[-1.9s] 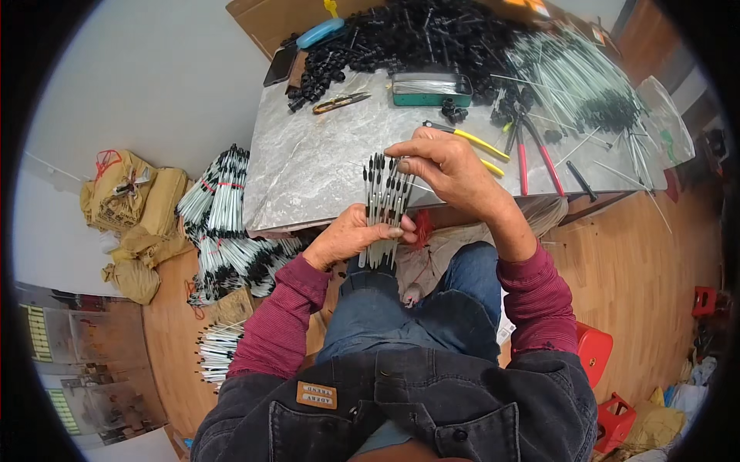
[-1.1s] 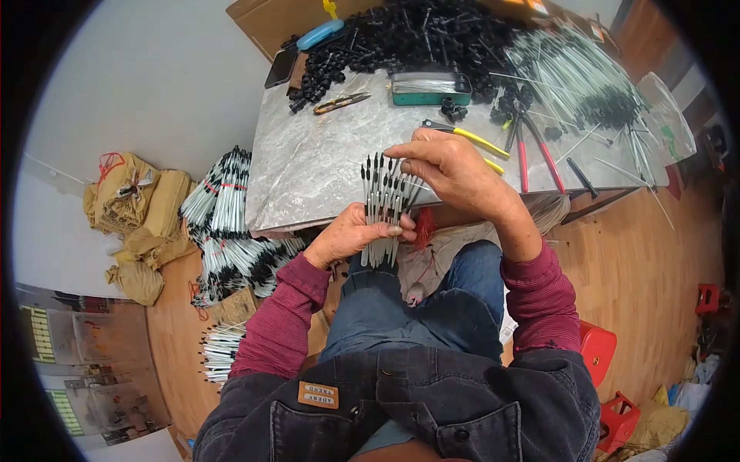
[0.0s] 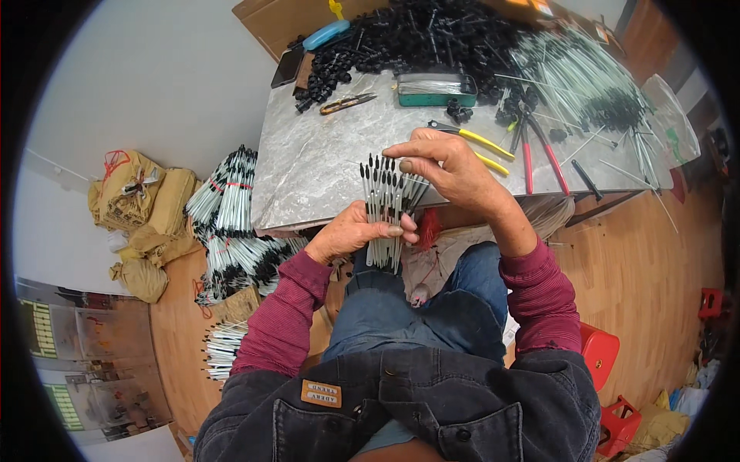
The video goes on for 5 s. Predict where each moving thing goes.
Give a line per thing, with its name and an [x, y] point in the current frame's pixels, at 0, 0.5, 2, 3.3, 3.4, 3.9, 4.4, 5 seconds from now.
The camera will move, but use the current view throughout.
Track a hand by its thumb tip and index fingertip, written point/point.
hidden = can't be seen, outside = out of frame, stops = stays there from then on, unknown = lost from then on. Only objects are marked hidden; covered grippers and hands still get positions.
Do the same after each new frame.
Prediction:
bundle of white umbrella ribs with black tips: [385, 209] hidden [382, 209] [359, 203] [360, 205] [405, 219] [438, 221] [462, 244]
right hand: [415, 171]/[401, 159] [404, 170]/[394, 160] [411, 156]/[410, 150] [360, 173]/[358, 138] [358, 170]/[358, 135] [367, 168]/[361, 138] [464, 92]/[466, 89] [472, 74]/[472, 71]

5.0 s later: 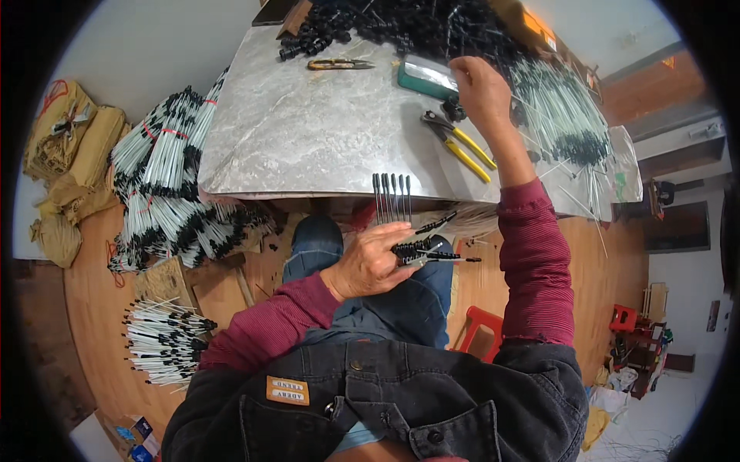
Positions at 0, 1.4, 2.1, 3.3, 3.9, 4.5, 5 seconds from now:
bundle of white umbrella ribs with black tips: [408, 237] [404, 248] [403, 249] [400, 260] [404, 258] [401, 252] [396, 240]
thin metal wire: hidden [411, 181] [400, 180] [399, 192] [404, 191] [398, 185] [384, 198]
left hand: [417, 275]/[419, 260] [401, 285]/[417, 269] [402, 284]/[412, 270] [403, 293]/[414, 283] [402, 290]/[403, 280] [405, 282]/[414, 272] [398, 278]/[409, 265]
right hand: [464, 77]/[464, 74] [441, 191]/[438, 188] [428, 188]/[424, 183] [423, 203]/[420, 196] [434, 198]/[425, 189] [427, 192]/[416, 180] [423, 190]/[407, 178]

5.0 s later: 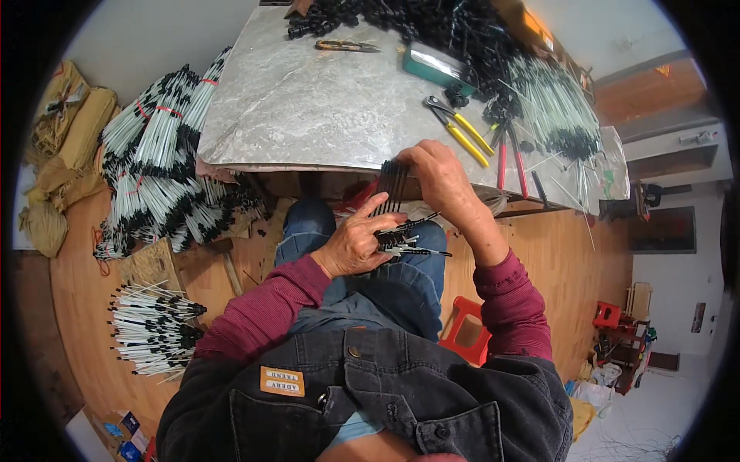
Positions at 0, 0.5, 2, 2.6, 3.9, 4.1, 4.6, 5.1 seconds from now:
bundle of white umbrella ribs with black tips: [398, 226] [396, 260] [364, 255] [362, 251] [377, 246] [377, 248] [385, 252] [382, 253]
thin metal wire: [388, 183] [374, 196] [394, 190] [394, 202] [389, 196] [389, 201] [401, 209] [414, 207]
left hand: [397, 265]/[409, 252] [398, 296]/[402, 285] [326, 152]/[369, 183] [388, 165]/[388, 211] [383, 186]/[384, 185] [424, 125]/[424, 123] [451, 112]/[450, 98] [383, 189]/[394, 177]
right hand: [426, 177]/[411, 165] [396, 210]/[390, 203] [359, 249]/[372, 233] [352, 247]/[368, 239] [373, 244]/[379, 240] [373, 244]/[379, 241] [384, 244]/[385, 242] [381, 251]/[381, 244]

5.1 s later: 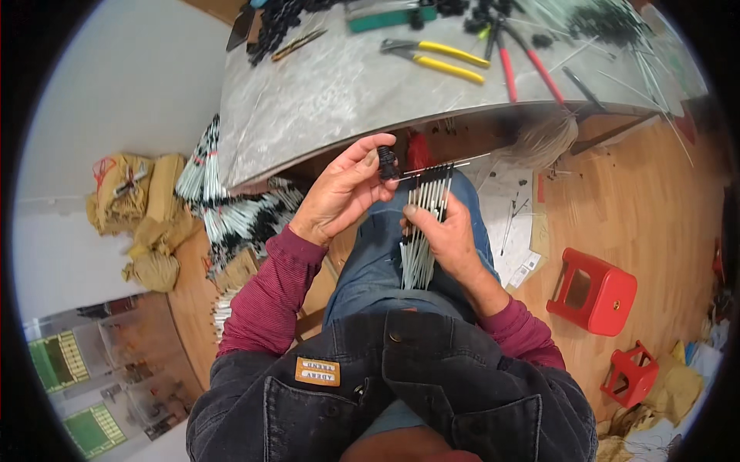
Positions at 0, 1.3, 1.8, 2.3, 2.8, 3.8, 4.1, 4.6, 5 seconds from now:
bundle of white umbrella ribs with black tips: [422, 225] [406, 236] stops
thin metal wire: [442, 166] [416, 174] [413, 173] [413, 174] [413, 176] [416, 173] [419, 174] [406, 171] [403, 172]
black plastic umbrella hub: [387, 163] [374, 172] [371, 173] [373, 171] [376, 173] [377, 177] [381, 178] [375, 178] [373, 182]
left hand: [383, 162]/[400, 144] [370, 176]/[386, 158] [365, 173]/[381, 156] [370, 173]/[385, 155] [371, 179]/[384, 164] [391, 206]/[385, 163] [394, 206]/[388, 169] [389, 205]/[386, 173] [381, 211]/[383, 178]
right hand: [417, 223]/[420, 215] [400, 229]/[402, 220] [397, 229]/[399, 220] unknown

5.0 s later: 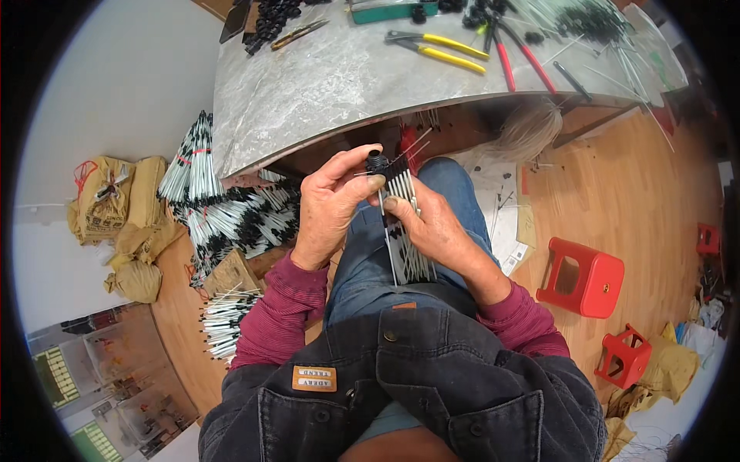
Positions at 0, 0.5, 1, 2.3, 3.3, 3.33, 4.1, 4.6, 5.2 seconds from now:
bundle of white umbrella ribs with black tips: [404, 222] [401, 225] [401, 234] [395, 252] [412, 244] [411, 244] [393, 240] [390, 244] [394, 248]
thin metal wire: [404, 155] [397, 152] [387, 157] [384, 186] [403, 184] [403, 184] [388, 170] stops
black plastic umbrella hub: [376, 163] [373, 163] [365, 170] [361, 205] [382, 191] [381, 190] [362, 174] [364, 184] [359, 183]
left hand: [384, 192]/[386, 160] [398, 191]/[385, 155] [385, 194]/[375, 161] [365, 240]/[376, 201] [385, 225]/[379, 210] [385, 224]/[380, 209] [383, 194]/[379, 188] [391, 208]/[375, 192] [391, 207]/[385, 184]
right hand: [398, 213]/[397, 207] [395, 207]/[401, 204] [400, 201]/[408, 199] [393, 241]/[401, 235] [409, 241]/[413, 248] [408, 239]/[412, 245] [400, 212]/[412, 208] [398, 220]/[414, 219] [407, 223]/[414, 224]

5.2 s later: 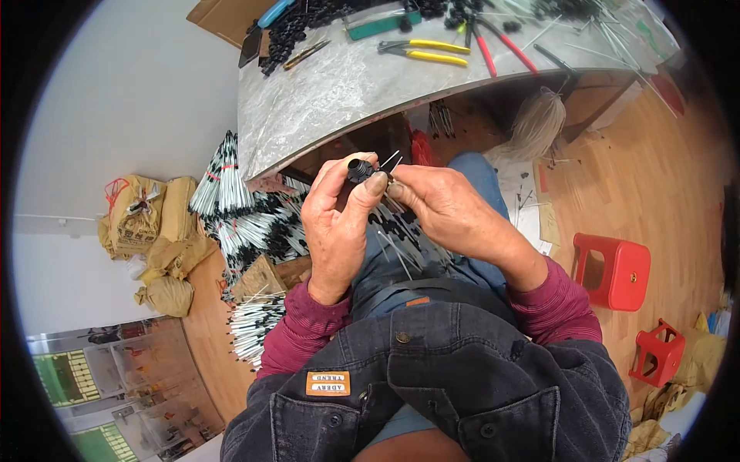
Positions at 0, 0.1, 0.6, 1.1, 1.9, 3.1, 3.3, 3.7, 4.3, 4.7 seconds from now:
bundle of white umbrella ribs with black tips: [395, 229] [394, 228] [390, 225] [383, 226] [385, 236] [377, 245] [382, 256] stops
thin metal wire: [386, 163] [386, 163] [390, 168] [382, 166] [376, 178] [370, 195] [373, 196] [356, 189] [375, 197] hidden
black plastic umbrella hub: [360, 172] [361, 173] [362, 173] [356, 177] [356, 185] [350, 200] [352, 203] [340, 198] [356, 193] [356, 190]
left hand: [388, 189]/[383, 173] [389, 191]/[384, 173] [384, 190]/[383, 172] [381, 194]/[376, 177] [391, 194]/[386, 188] [380, 210]/[376, 203] [385, 208]/[374, 203] [371, 197]/[362, 196] [384, 209]/[373, 191] [386, 203]/[372, 191]
right hand: [406, 206]/[414, 208] [404, 206]/[413, 208] [408, 211]/[415, 206] [403, 211]/[407, 203] [399, 221]/[397, 206] [395, 242]/[401, 238] [396, 243]/[400, 239] [394, 238]/[396, 232] [397, 234]/[396, 229] [400, 230]/[400, 223]

